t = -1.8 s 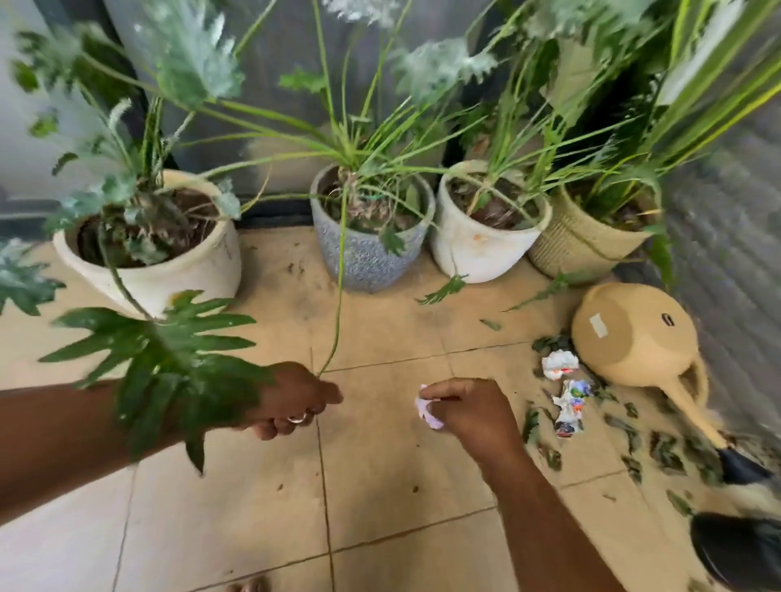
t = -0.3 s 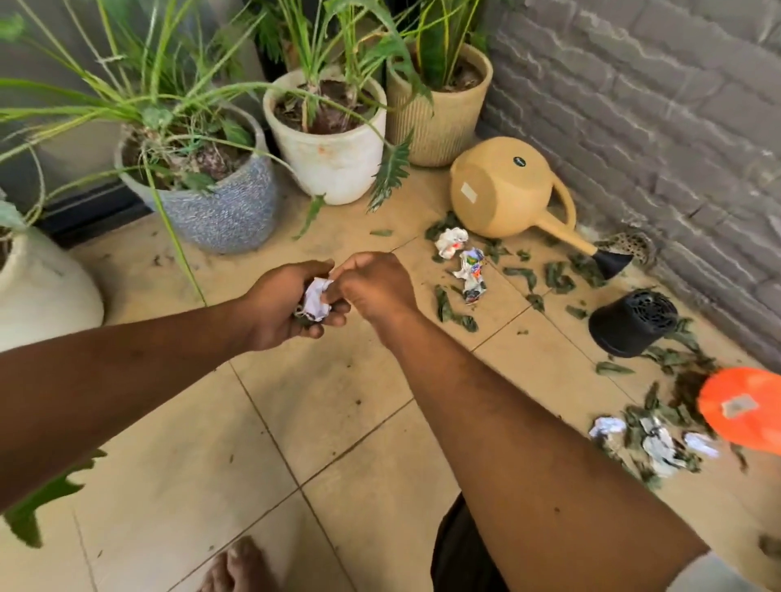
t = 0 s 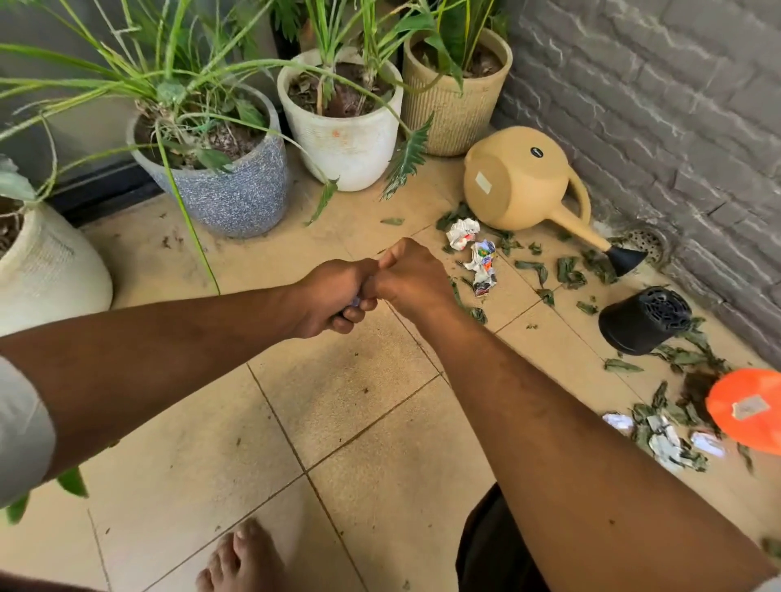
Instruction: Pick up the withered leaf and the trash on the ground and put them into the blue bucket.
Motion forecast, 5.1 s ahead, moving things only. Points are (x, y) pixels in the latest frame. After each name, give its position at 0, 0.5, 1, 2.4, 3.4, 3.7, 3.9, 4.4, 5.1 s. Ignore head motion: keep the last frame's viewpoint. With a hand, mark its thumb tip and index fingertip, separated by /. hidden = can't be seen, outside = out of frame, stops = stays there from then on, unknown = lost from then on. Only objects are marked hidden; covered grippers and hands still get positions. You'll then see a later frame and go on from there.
small bunch of withered leaves: (471, 310) (471, 310) (471, 310) hidden (479, 315) (461, 311) (458, 318) (453, 337) (504, 387)
left hand: (375, 275)/(371, 288) (370, 285)/(352, 287) (376, 317)/(363, 324) (359, 300)/(364, 317) (364, 308)/(361, 317) (388, 312)/(386, 323) (388, 309)/(385, 318) (399, 326)/(396, 334) (495, 353)/(514, 378)
right hand: (367, 290)/(381, 269) (483, 320)/(482, 303) (476, 382)/(464, 364) (423, 288)/(420, 273) (473, 326)/(477, 311) (467, 321)/(458, 311) (442, 320)/(435, 311) (444, 345)/(451, 339) (499, 373)/(498, 373)

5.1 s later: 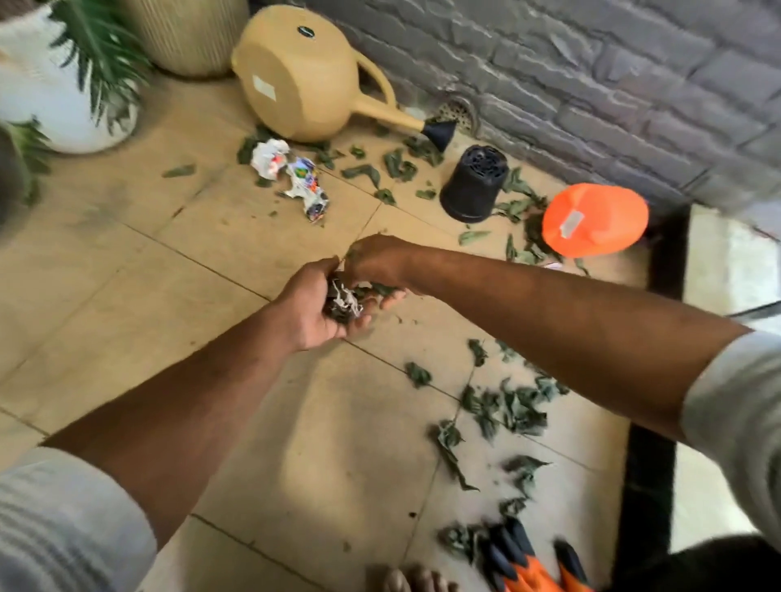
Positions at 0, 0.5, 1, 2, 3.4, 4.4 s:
small bunch of withered leaves: (361, 297) (333, 305) (328, 331) (330, 291) (345, 332) (342, 334)
small curled withered leaf: (417, 375) (417, 375) (417, 375) (417, 375) (354, 309) hidden
left hand: (342, 267)/(372, 285) (315, 270)/(344, 288) (329, 268)/(333, 248) (339, 267)/(348, 279) (353, 312)/(369, 313) (361, 316)/(365, 318)
right hand: (350, 285)/(352, 286) (339, 289)/(325, 285) (319, 297)/(306, 201) (345, 268)/(340, 264) (366, 310)/(355, 305) (445, 367)/(441, 359)

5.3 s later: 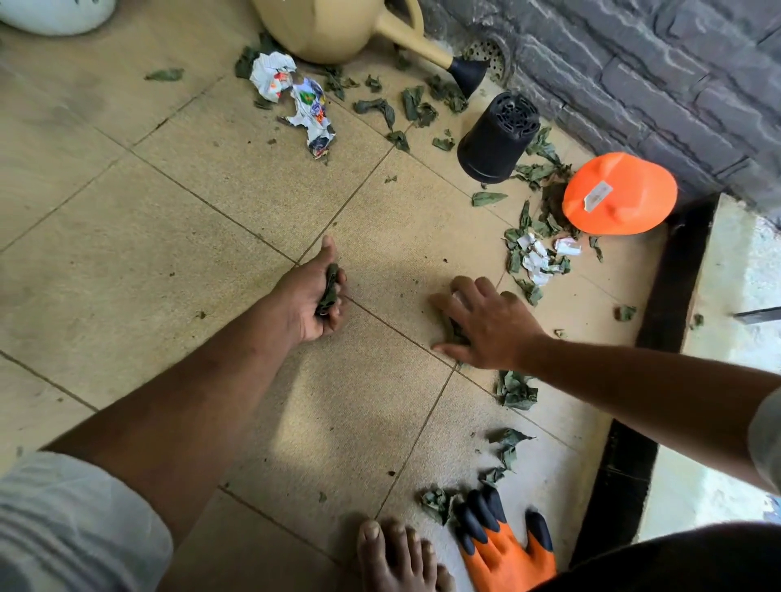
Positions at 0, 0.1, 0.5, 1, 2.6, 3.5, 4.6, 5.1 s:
small bunch of withered leaves: (328, 292) (326, 292) (330, 296) (350, 300) (178, 237) (125, 268) (396, 337) (360, 321)
left hand: (334, 236)/(342, 278) (332, 237)/(339, 278) (342, 245)/(344, 283) (355, 268)/(374, 281) (183, 209)/(162, 219) (135, 221)/(113, 240) (428, 306)/(414, 314) (391, 290)/(374, 298)
right hand: (436, 346)/(442, 296) (437, 345)/(442, 311) (432, 332)/(427, 320) (338, 217)/(349, 239) (396, 505)/(404, 487) (249, 228)/(233, 185) unknown

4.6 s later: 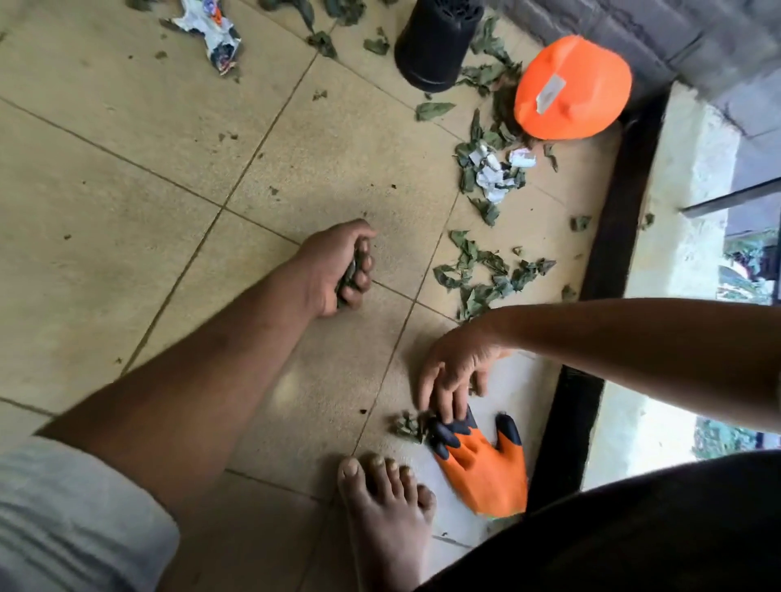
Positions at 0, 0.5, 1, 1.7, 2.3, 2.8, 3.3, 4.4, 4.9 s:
small bunch of withered leaves: (348, 276) (305, 264) (283, 268) (242, 259) (197, 254) (183, 250) (199, 251) hidden hidden
pile of withered leaves: (488, 276) (488, 276) (359, 272) (301, 251) (343, 202) (325, 200) (380, 195) hidden hidden
left hand: (378, 237)/(363, 248) (335, 225)/(315, 236) (309, 225)/(293, 239) (264, 217)/(249, 232) (207, 214)/(193, 227) (195, 211)/(176, 223) (210, 211)/(191, 224) unknown

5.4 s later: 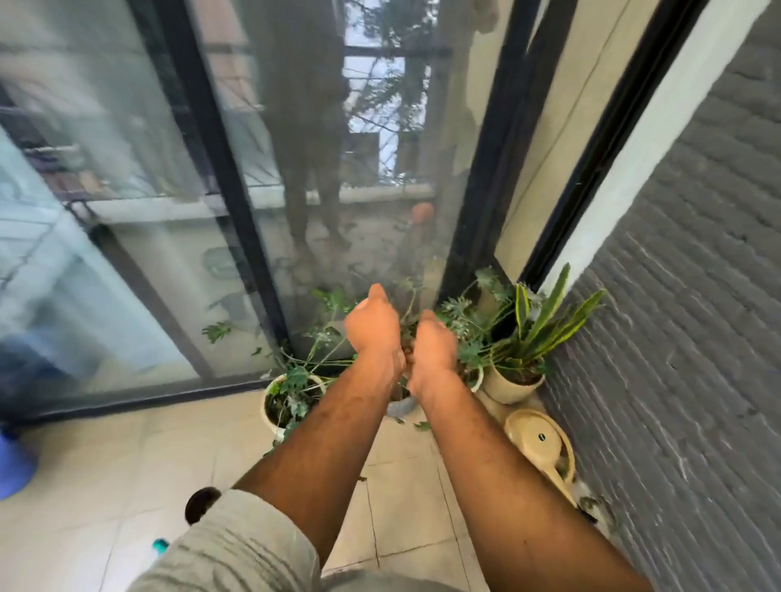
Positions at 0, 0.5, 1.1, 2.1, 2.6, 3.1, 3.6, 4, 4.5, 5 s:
pile of withered leaves: (373, 417) (282, 375) outside outside outside outside outside outside outside outside
left hand: (378, 292)/(394, 310) (234, 376)/(235, 389) outside outside outside outside outside outside outside outside
right hand: (422, 314)/(407, 329) (288, 360)/(282, 375) outside outside outside outside outside outside outside outside

